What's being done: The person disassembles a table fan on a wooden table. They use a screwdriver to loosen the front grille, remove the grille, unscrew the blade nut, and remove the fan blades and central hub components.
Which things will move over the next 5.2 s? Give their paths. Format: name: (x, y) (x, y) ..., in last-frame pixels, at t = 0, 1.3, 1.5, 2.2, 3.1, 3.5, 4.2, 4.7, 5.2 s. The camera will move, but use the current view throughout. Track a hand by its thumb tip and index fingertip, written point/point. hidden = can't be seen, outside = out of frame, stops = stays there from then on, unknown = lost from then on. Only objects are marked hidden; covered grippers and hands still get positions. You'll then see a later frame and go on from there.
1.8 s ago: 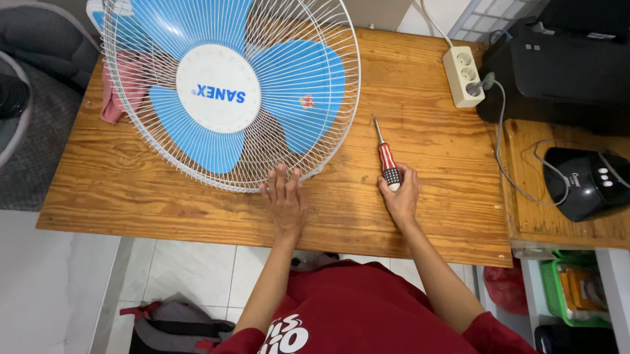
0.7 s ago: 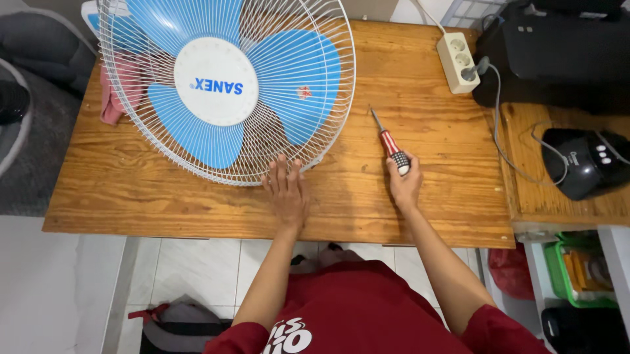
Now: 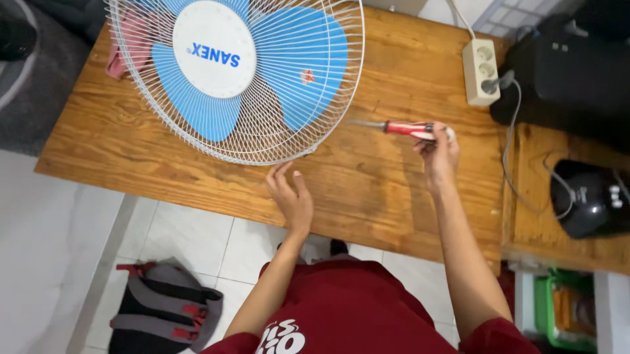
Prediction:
screwdriver with stars-and-stripes handle: (403, 129) (370, 128) (369, 128) (370, 123) stops
left hand: (297, 174)/(291, 165) (303, 159)/(303, 154) (303, 160)/(304, 154) (306, 160)/(306, 155) (307, 160)/(307, 156) stops
right hand: (440, 124)/(434, 126) (397, 111)/(396, 104) (396, 110)/(395, 103) (394, 105)/(393, 97) (397, 98)/(394, 98) (398, 97)/(394, 97) (394, 98)/(392, 99) (398, 113)/(389, 99) (393, 108)/(385, 101)

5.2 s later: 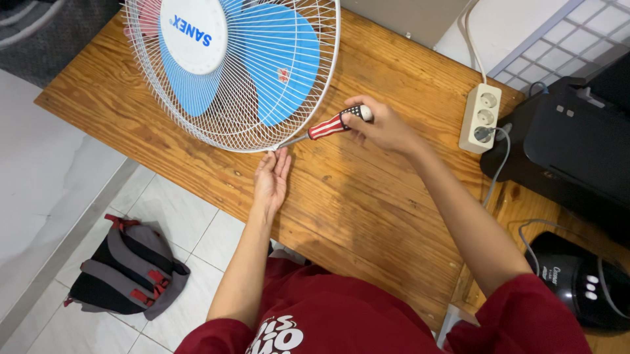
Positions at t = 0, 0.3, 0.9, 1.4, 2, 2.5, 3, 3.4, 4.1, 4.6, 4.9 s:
screwdriver with stars-and-stripes handle: (326, 128) (326, 129) (321, 134) (326, 134) (314, 137) (316, 125) (316, 132) (321, 133) (310, 137) (316, 136) (319, 133)
left hand: (271, 153)/(272, 153) (254, 148)/(272, 146) (257, 149)/(271, 144) (258, 148)/(272, 144) (255, 150)/(269, 145) (256, 151)/(270, 146) (257, 151)/(271, 147) (258, 151)/(272, 146) (257, 150)/(271, 145) (262, 150)/(275, 146) (262, 151)/(276, 146)
right hand: (348, 118)/(346, 109) (345, 111)/(349, 119) (345, 142)/(340, 125) (341, 106)/(350, 121) (337, 147)/(329, 122) (330, 106)/(337, 106) (353, 127)/(328, 113) (333, 117)/(347, 133) (331, 147)/(315, 123) (326, 143)/(329, 128) (328, 139)/(333, 127)

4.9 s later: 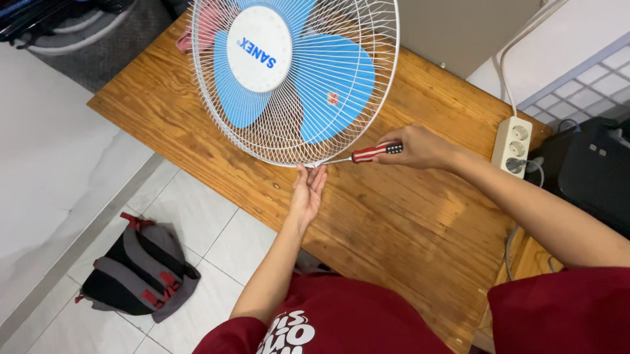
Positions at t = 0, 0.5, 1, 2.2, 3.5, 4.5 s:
left hand: (299, 166)/(311, 162) (299, 166)/(311, 161) (298, 167)/(310, 162) (297, 165)/(311, 163) (259, 154)/(275, 155) (261, 151)/(274, 155)
right hand: (377, 161)/(379, 149) (378, 160)/(378, 147) (379, 158)/(376, 148) (373, 153)/(376, 143) (369, 144)/(381, 147) (365, 148)/(385, 156)

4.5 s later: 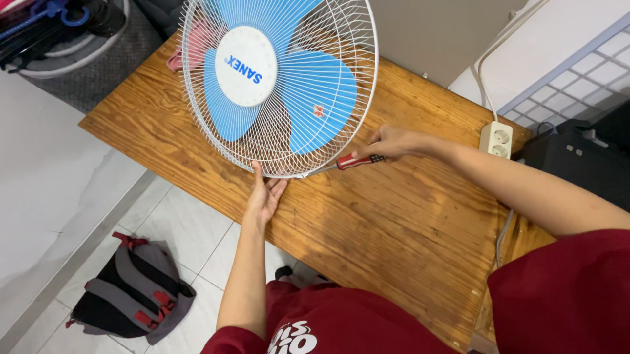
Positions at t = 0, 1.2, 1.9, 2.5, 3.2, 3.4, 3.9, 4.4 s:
right hand: (355, 155)/(374, 162) (374, 129)/(372, 152) (378, 170)/(371, 150) (370, 149)/(377, 148) (369, 180)/(374, 160) (365, 160)/(375, 162) (374, 151)/(377, 148) (373, 142)/(377, 154)

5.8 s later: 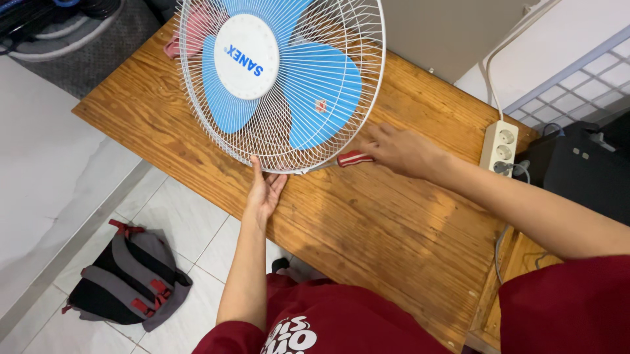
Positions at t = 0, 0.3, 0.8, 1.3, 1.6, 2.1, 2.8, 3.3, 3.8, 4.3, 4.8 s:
right hand: (378, 167)/(360, 147) (365, 171)/(370, 154) (375, 152)/(375, 149) (380, 171)/(357, 157) (371, 171)/(368, 142) (386, 130)/(382, 152) (380, 164)/(379, 143) (373, 151)/(372, 137) (378, 172)/(372, 146) (379, 136)/(384, 154) (383, 155)/(382, 138)

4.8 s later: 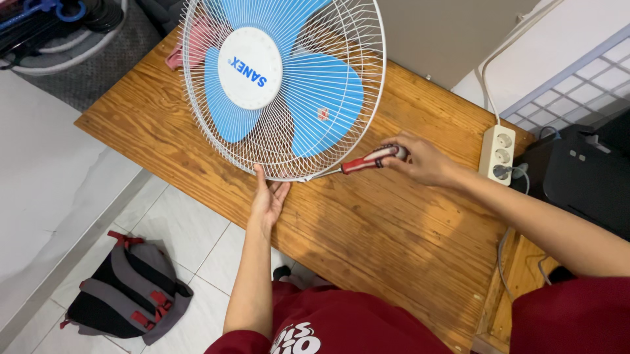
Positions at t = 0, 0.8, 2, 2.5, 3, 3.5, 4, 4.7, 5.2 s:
right hand: (384, 164)/(382, 147) (374, 163)/(371, 154) (377, 148)/(385, 158) (378, 181)/(372, 154) (378, 180)/(376, 165) (371, 177)/(378, 158) (391, 169)/(370, 166) (378, 152)/(377, 149) (373, 176)/(374, 153)

